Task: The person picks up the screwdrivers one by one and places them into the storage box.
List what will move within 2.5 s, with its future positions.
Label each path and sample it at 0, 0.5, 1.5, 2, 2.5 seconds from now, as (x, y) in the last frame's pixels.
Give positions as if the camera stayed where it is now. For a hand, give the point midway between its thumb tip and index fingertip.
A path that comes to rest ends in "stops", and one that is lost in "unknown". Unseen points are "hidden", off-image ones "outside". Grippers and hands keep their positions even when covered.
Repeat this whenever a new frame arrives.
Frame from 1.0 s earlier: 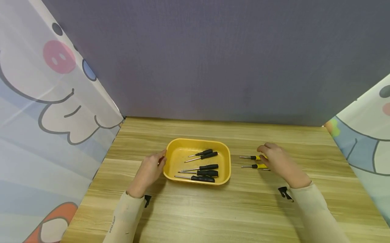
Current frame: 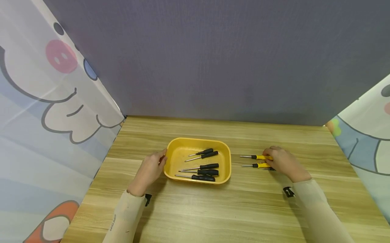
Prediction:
yellow-handled screwdriver: (258, 157) (258, 157) (251, 150) (231, 148) (210, 155)
right hand: (268, 161) (267, 161) (263, 154) (241, 150) (221, 155)

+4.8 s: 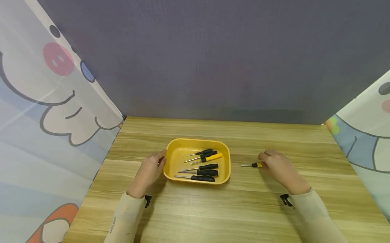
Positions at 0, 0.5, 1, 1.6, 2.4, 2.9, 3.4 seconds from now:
yellow-handled screwdriver: (258, 165) (259, 165) (258, 165) (258, 164) (253, 157) (236, 154) (214, 156)
right hand: (263, 165) (269, 168) (270, 168) (269, 168) (266, 163) (249, 158) (225, 157)

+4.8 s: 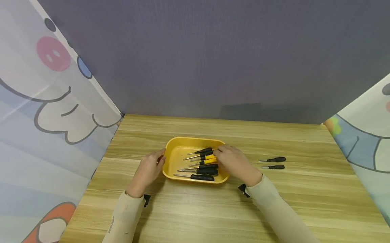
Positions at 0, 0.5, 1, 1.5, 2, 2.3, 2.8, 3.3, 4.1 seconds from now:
black-handled screwdriver: (274, 159) (274, 159) (274, 159) (274, 159) (273, 160) (273, 160) (272, 159) (261, 152) (217, 153)
right hand: (216, 160) (232, 156) (255, 158) (278, 161) (281, 162) (281, 162) (280, 162) (269, 157) (229, 155)

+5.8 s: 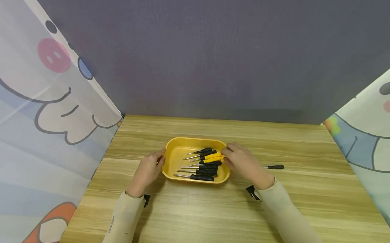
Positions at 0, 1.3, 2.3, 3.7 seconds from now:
small black screwdriver: (274, 167) (273, 167) (273, 166) (229, 158)
right hand: (224, 160) (279, 168) (281, 171) (236, 161)

